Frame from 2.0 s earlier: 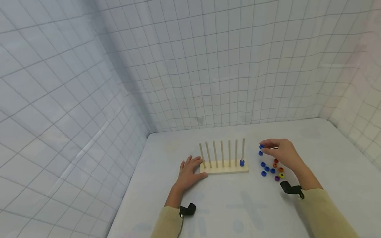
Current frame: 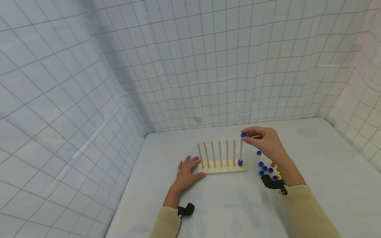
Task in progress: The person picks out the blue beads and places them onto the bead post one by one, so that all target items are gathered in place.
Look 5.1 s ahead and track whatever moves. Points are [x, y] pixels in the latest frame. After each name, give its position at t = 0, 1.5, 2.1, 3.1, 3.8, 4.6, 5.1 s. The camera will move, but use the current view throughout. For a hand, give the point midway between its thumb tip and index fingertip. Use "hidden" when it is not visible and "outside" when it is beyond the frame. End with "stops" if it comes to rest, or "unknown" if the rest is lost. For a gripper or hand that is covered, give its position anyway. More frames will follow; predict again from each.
blue bead: [243, 135] [242, 138] [241, 140] [241, 144] [241, 146] [241, 149] [240, 151]
right hand: [236, 135] [235, 139] [234, 140] [234, 145] [234, 147] [234, 150] [234, 152]

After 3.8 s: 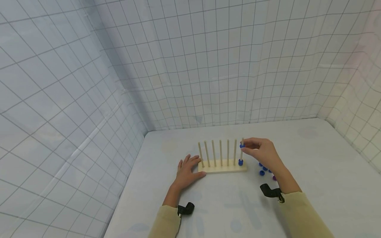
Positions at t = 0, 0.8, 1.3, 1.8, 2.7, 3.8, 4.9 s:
blue bead: [242, 146] [241, 148] [241, 151] [241, 153] [241, 157] stops
right hand: [235, 146] [235, 149] [234, 151] [234, 154] [234, 157] [234, 160] [252, 165]

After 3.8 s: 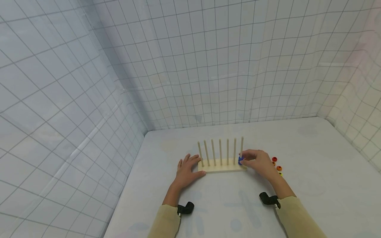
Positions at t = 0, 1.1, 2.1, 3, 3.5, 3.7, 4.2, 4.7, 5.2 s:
blue bead: [261, 173] [261, 173] [262, 172] [259, 172] [259, 170] [258, 169] [257, 165] [255, 161] [254, 155]
right hand: [234, 159] [252, 164] [254, 171] [251, 173] [251, 171] [251, 170] [249, 165] [248, 161] [247, 156]

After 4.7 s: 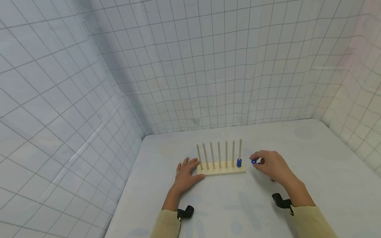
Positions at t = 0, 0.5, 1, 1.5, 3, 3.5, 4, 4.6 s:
blue bead: [254, 162] [252, 157] [252, 153] [252, 147] [244, 137] [242, 138] [241, 139] [241, 140]
right hand: [246, 162] [245, 158] [245, 154] [244, 147] [236, 138] [235, 138] [234, 139] [233, 141]

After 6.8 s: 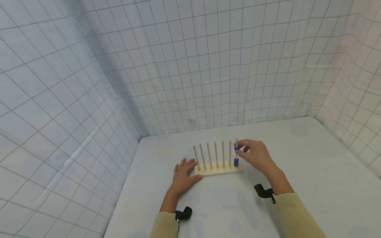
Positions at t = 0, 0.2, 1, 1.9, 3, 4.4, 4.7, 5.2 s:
blue bead: [236, 149] [236, 149] [236, 153] [236, 156] stops
right hand: [229, 149] [229, 150] [228, 153] [229, 157] [229, 159] [247, 149] [247, 151] [247, 153]

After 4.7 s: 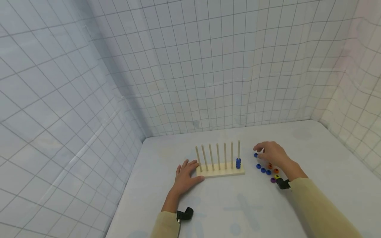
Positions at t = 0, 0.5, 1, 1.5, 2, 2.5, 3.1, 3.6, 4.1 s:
blue bead: [256, 155] [256, 155] [256, 155] [256, 154] [255, 154] [255, 152] [254, 150] [253, 146] [250, 141]
right hand: [250, 153] [249, 155] [250, 155] [249, 155] [249, 154] [248, 153] [247, 150] [245, 147] [243, 142]

